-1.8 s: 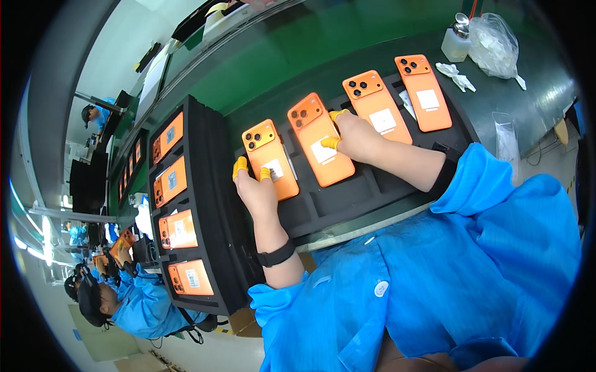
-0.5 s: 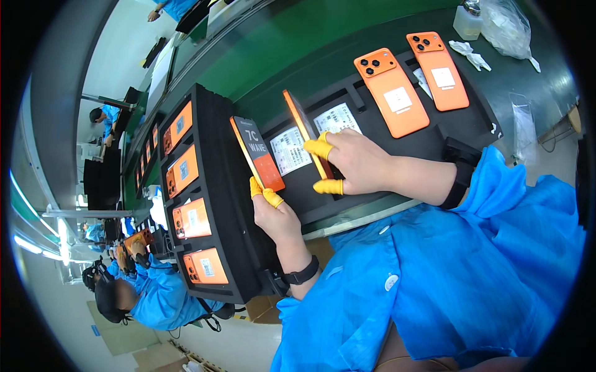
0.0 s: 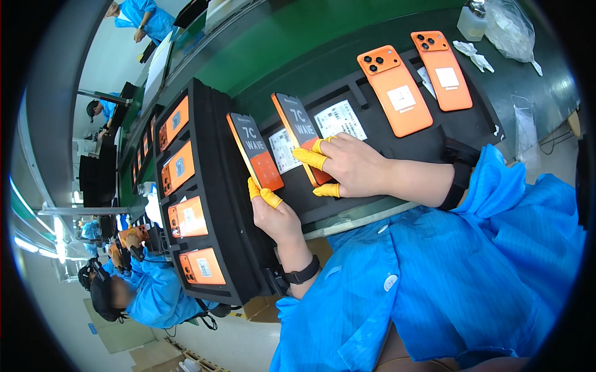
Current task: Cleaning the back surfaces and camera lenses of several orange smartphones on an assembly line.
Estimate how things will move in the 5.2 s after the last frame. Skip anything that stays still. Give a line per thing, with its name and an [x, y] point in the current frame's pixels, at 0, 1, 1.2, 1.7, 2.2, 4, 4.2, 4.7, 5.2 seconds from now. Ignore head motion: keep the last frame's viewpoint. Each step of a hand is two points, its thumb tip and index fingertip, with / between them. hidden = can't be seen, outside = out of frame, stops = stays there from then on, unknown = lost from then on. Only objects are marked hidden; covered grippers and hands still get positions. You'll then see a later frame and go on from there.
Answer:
orange smartphone: [255, 153] [265, 145] [279, 143] [279, 146] [284, 143] [273, 143] [275, 143] stops
orange smartphone: [303, 139] [324, 128] [335, 128] stops
left hand: [266, 188]/[256, 183] [289, 183]/[271, 172] [303, 186]/[285, 170] [295, 180]/[275, 181] [286, 168]/[267, 169] [246, 155]/[255, 147] [250, 152]/[258, 144] [256, 156]/[261, 149] [259, 160]/[265, 149]
right hand: [321, 190]/[297, 152] [349, 172]/[338, 131] [363, 166]/[361, 133] [359, 178]/[360, 143] [370, 147]/[348, 144] [358, 132]/[350, 124] [365, 132]/[350, 122] [344, 166]/[338, 156] [340, 173]/[312, 167]

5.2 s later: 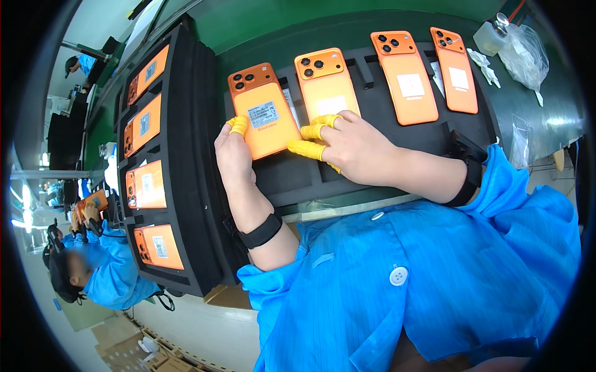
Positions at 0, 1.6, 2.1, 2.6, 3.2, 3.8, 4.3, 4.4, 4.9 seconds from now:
orange smartphone: [330, 96] [330, 96] [331, 103] [343, 93] [330, 101] stops
white cleaning cloth: [478, 59] [478, 59] [478, 59] [478, 59] [478, 59] [478, 59] [468, 48] [470, 37] [445, 62]
left hand: [237, 126]/[245, 115] [268, 137]/[240, 124] [282, 141]/[241, 128] [277, 143]/[252, 129] [254, 152]/[232, 148] [416, 159]/[420, 120] [438, 178]/[444, 155] [449, 152]/[449, 122] [441, 65]/[428, 45]
right hand: [329, 153]/[298, 141] [350, 140]/[355, 106] [347, 154]/[351, 127] [359, 160]/[363, 129] [358, 153]/[352, 111] [495, 50]/[491, 37] [473, 50]/[468, 43] [472, 38]/[468, 32] [455, 59]/[445, 54]

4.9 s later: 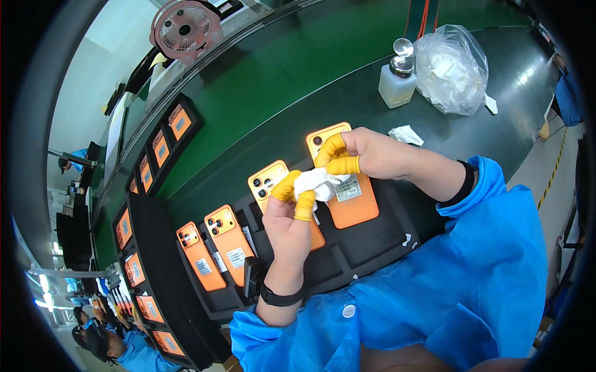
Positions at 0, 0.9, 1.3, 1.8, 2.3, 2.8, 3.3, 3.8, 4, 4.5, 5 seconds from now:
white cleaning cloth: [317, 184] [326, 192] [330, 212] [408, 64] [348, 101] [342, 141] [340, 154] [309, 156] [263, 174] [271, 170] [213, 209]
left hand: [309, 194]/[296, 172] [318, 205]/[309, 176] [330, 212]/[311, 189] [338, 243]/[339, 224] [363, 260]/[354, 225] [369, 266]/[357, 226] [369, 264]/[358, 225] [354, 264]/[339, 223] [315, 252]/[282, 222] [316, 249]/[287, 221] [287, 260]/[247, 234]
right hand: [328, 174]/[319, 170] [318, 192]/[309, 182] [333, 222]/[319, 206] [409, 61]/[410, 51] [359, 98]/[354, 87] [347, 142]/[346, 139] [347, 153]/[349, 152] [322, 149]/[313, 145] [269, 172]/[260, 169] [283, 166]/[278, 162] [225, 202]/[216, 200]

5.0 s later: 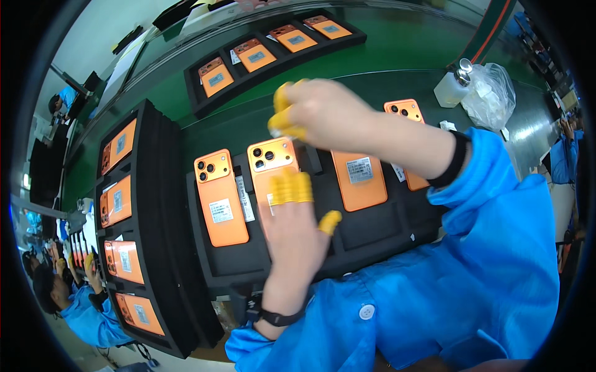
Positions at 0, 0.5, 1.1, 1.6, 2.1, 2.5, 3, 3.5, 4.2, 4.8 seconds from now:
white cleaning cloth: [277, 132] [292, 144] [281, 158] [287, 133] [242, 121] [220, 158] [237, 161] [439, 105] [443, 129] [444, 128]
left hand: [332, 218]/[300, 178] [307, 217]/[266, 188] [307, 216]/[268, 187] [308, 215]/[269, 185] [297, 215]/[254, 188] [248, 215]/[214, 202] [247, 213]/[215, 201] [226, 212]/[202, 205] [338, 193]/[317, 159] [345, 202]/[317, 165]
right hand: [293, 130]/[282, 126] [293, 145]/[289, 141] [287, 150]/[286, 146] [286, 136]/[281, 132] [242, 125]/[235, 118] [218, 156]/[216, 150] [238, 154]/[232, 152] [440, 105]/[436, 95] [443, 119]/[441, 109] [440, 119]/[440, 104]

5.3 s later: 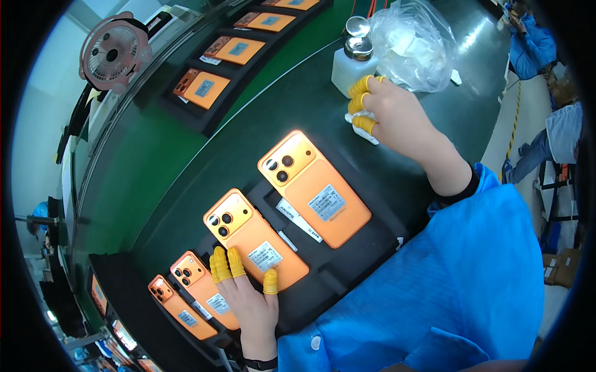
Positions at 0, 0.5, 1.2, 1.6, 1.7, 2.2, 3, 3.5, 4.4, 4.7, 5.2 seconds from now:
orange smartphone: [207, 291] [207, 291] [207, 291] [207, 291] [207, 291] [207, 291] [207, 291] [210, 290] [215, 281] [216, 281] [221, 280]
orange smartphone: [255, 243] [255, 243] [255, 243] [255, 243] [255, 243] [255, 243] [255, 243] [256, 237] [262, 231] [267, 229] [270, 227]
black foam tray: [243, 285] [243, 285] [243, 285] [243, 285] [243, 285] [243, 285] [243, 285] [248, 279] [262, 265] [264, 265] [269, 260]
white cleaning cloth: [361, 129] [359, 51] [300, 169] [326, 152] [332, 138] [344, 130] stops
left hand: [272, 270]/[231, 252] [338, 278]/[312, 242] [345, 282]/[323, 245] [346, 284]/[323, 246] [345, 284]/[323, 246] [266, 264]/[234, 248] [279, 293]/[248, 281] [213, 352]/[201, 351] [225, 354]/[213, 350] stops
right hand: [367, 121]/[362, 109] [359, 43]/[357, 32] [313, 164]/[308, 160] [335, 145]/[331, 139] [344, 132]/[338, 126] [359, 120]/[348, 112] [361, 199]/[349, 170] [389, 213]/[383, 177] [412, 205]/[408, 164] [410, 208]/[405, 169] [417, 197]/[409, 161]

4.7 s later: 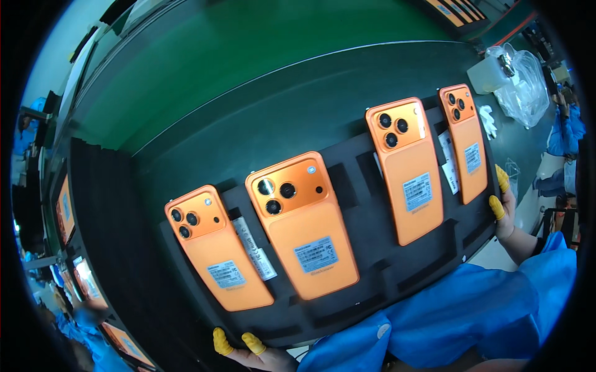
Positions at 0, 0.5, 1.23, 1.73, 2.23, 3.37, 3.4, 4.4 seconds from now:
orange smartphone: [408, 171] [415, 169] [395, 169] [406, 167] stops
orange smartphone: [465, 144] [467, 143] [460, 141] [471, 145] [471, 145] [471, 140] [471, 140] [485, 138]
black foam tray: [368, 218] [378, 212] [352, 222] stops
left hand: [245, 333]/[217, 329] [249, 334]/[224, 328] [238, 328]/[210, 323] [240, 327]/[209, 325] [401, 227]/[373, 210] [402, 217]/[381, 208] [402, 217]/[381, 207] [404, 219]/[380, 203]
right hand: [493, 201]/[490, 169] [496, 195]/[491, 165] [481, 195]/[481, 165] [479, 184]/[485, 152] [444, 194]/[461, 160] [447, 192]/[464, 161] [448, 192]/[464, 160] [470, 189]/[474, 147]

